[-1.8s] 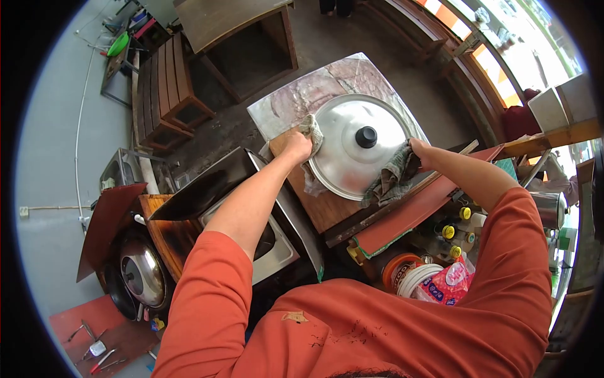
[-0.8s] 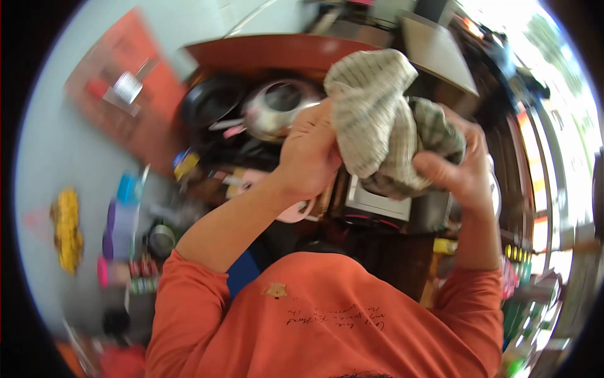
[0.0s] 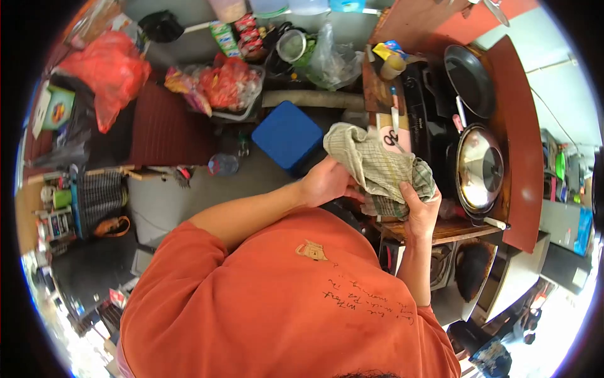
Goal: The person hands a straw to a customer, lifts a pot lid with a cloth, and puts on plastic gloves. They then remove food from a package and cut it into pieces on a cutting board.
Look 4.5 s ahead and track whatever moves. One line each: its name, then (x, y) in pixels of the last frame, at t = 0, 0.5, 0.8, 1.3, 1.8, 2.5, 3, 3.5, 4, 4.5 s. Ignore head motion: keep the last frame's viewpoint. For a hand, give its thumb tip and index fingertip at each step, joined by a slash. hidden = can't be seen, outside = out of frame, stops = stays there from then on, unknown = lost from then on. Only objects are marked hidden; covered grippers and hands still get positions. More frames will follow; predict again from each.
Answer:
beige striped cloth: (363, 159) (361, 177) (353, 163) (364, 140) (377, 93) (377, 11) (372, 15) (379, 30) stops
green checked cloth: (415, 184) (402, 194) (388, 195) (401, 187) (375, 163) (363, 120) (380, 79) (394, 27) outside (372, 14)
left hand: (345, 149)/(372, 158) (358, 170)/(371, 177) (354, 151)/(370, 161) (373, 140)/(375, 133) (414, 80)/(421, 83) outside outside outside/(400, 1) outside outside
right hand: (403, 180)/(409, 166) (398, 201)/(400, 190) (389, 204)/(390, 191) (423, 183)/(427, 172) (379, 136)/(413, 101) (378, 94)/(386, 87) (395, 50)/(403, 48) outside (377, 15)/(395, 19) (391, 69)/(392, 71)

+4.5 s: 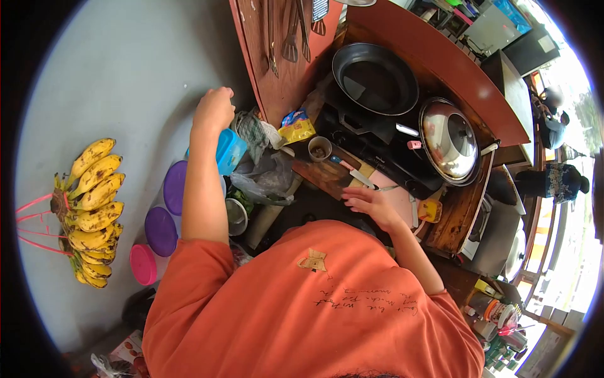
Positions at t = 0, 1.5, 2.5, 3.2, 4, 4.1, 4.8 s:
domed steel wok lid: (449, 140) (449, 140) (461, 120) (375, 79) (377, 76) stops
black wok with strainer and tongs: hidden (483, 175) (483, 175) (463, 161) (501, 232) (501, 234) (489, 221)
clear plastic gloves: hidden (370, 124) (480, 102) hidden hidden hidden (392, 237)
left hand: (227, 101)/(228, 92) (366, 127)/(364, 124) (486, 105)/(483, 99) (399, 59)/(397, 53) (392, 56)/(390, 50) (398, 65)/(396, 59) (395, 231)/(398, 225)
right hand: (350, 202)/(344, 191) (452, 179)/(446, 178) (452, 176)/(447, 174) (464, 199)/(459, 197) (492, 265)/(490, 261) (491, 264)/(490, 260) (484, 247)/(482, 245)

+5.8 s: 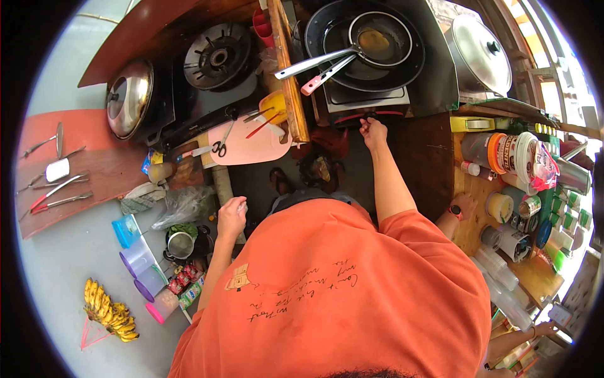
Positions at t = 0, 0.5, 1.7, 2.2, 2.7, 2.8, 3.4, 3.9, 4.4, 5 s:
broad white-handled kitchen knife: (276, 130) (276, 130) (276, 130) (276, 130) (276, 130) (262, 119) (261, 133) (201, 80) (254, 17) hidden
clear plastic gloves: (243, 206) (227, 198) (268, 116) (253, 152) (288, 184) (297, 193) (300, 176) (315, 183) (322, 195) (285, 193)
left hand: (243, 202)/(243, 196) (228, 183)/(227, 177) (274, 118)/(261, 109) (242, 149)/(248, 141) (266, 129)/(272, 123) (273, 132)/(277, 129) (264, 169)/(268, 165) (190, 82)/(184, 70) (247, 6)/outside (220, 155)/(220, 153)
right hand: (368, 116)/(366, 115) (336, 146)/(332, 151) (309, 175)/(310, 175) (257, 151)/(255, 145) (288, 181)/(288, 172) (297, 191)/(297, 182) (301, 173)/(300, 166) (316, 178)/(314, 172) (323, 194)/(322, 184) (287, 186)/(283, 182)

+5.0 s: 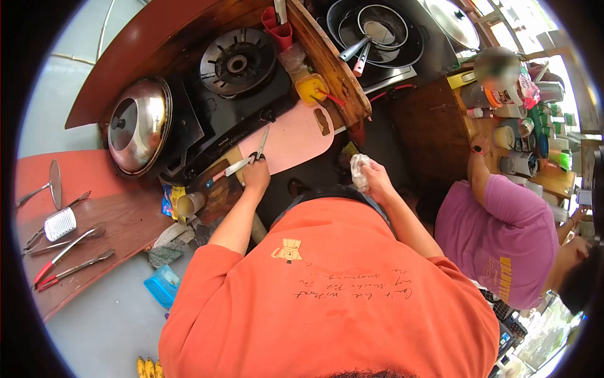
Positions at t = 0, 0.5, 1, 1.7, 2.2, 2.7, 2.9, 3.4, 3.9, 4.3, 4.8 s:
black-handled scissors: (259, 153) (290, 173) (454, 123) (469, 84) (469, 85) hidden hidden hidden hidden hidden hidden
clear plastic gloves: (360, 171) (358, 177) (418, 182) (446, 178) (447, 170) (450, 133) (403, 139) (330, 138) (304, 85) (350, 68) (379, 67)
left hand: (262, 163)/(261, 162) (281, 186)/(277, 187) (452, 127)/(446, 123) (468, 88)/(463, 88) (466, 93)/(463, 87) (459, 151)/(466, 135) (407, 150)/(406, 138) (331, 157)/(322, 154) (277, 77)/(266, 63) (311, 71)/(315, 58) (374, 60)/(354, 54)
right hand: (360, 163)/(354, 161) (359, 162)/(361, 179) (420, 170)/(420, 180) (450, 169)/(446, 177) (452, 160)/(447, 167) (452, 120)/(444, 122) (411, 121)/(402, 124) (351, 121)/(338, 114) (340, 75)/(326, 86) (389, 40)/(374, 48) (392, 57)/(378, 43)

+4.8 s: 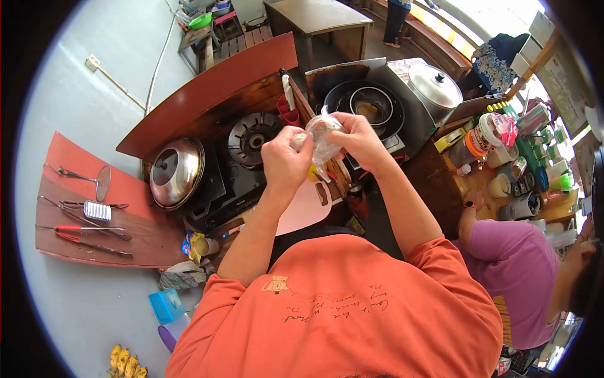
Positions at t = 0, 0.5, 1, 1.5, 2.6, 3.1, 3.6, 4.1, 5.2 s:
clear plastic gloves: (319, 138) (344, 129) (350, 130) (379, 185) (322, 155) (347, 150) (392, 135) (398, 129) (360, 131)
left hand: (313, 134)/(303, 132) (331, 170)/(333, 161) (354, 164)/(356, 158) (374, 174)/(372, 170) (297, 132)/(322, 130) (326, 127)/(342, 133) (379, 141)/(387, 133) (371, 138)/(378, 129) (346, 127)/(358, 124)
right hand: (326, 130)/(320, 123) (365, 120)/(353, 115) (369, 120)/(345, 107) (387, 92)/(364, 77) (340, 133)/(339, 131) (371, 139)/(367, 135) (385, 133)/(374, 144) (386, 132)/(382, 150) (368, 145)/(373, 140)

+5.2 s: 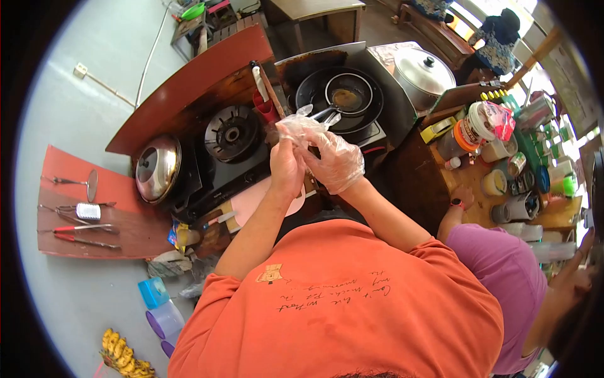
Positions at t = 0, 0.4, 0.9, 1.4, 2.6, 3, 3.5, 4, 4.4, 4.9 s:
clear plastic gloves: (300, 129) (243, 150) (175, 220) hidden hidden hidden hidden hidden hidden hidden
red plastic bag of food: hidden hidden hidden hidden (245, 361) (250, 350) (238, 357) (259, 344) (255, 349) (247, 353)
left hand: (284, 126)/(304, 119) (253, 168)/(251, 153) (203, 218)/(187, 203) (130, 268)/(137, 242) (239, 340)/(236, 340) (254, 361)/(253, 360) (255, 363)/(256, 362) (258, 353)/(258, 353) (254, 356)/(255, 358) (251, 362)/(254, 366)
right hand: (305, 144)/(311, 139) (255, 166)/(254, 163) (183, 234)/(180, 232) (160, 248)/(167, 243) (228, 318)/(227, 320) (225, 293)/(225, 290) (218, 292)/(218, 288) (224, 285)/(224, 280) (227, 283)/(227, 278) (230, 283)/(229, 278)

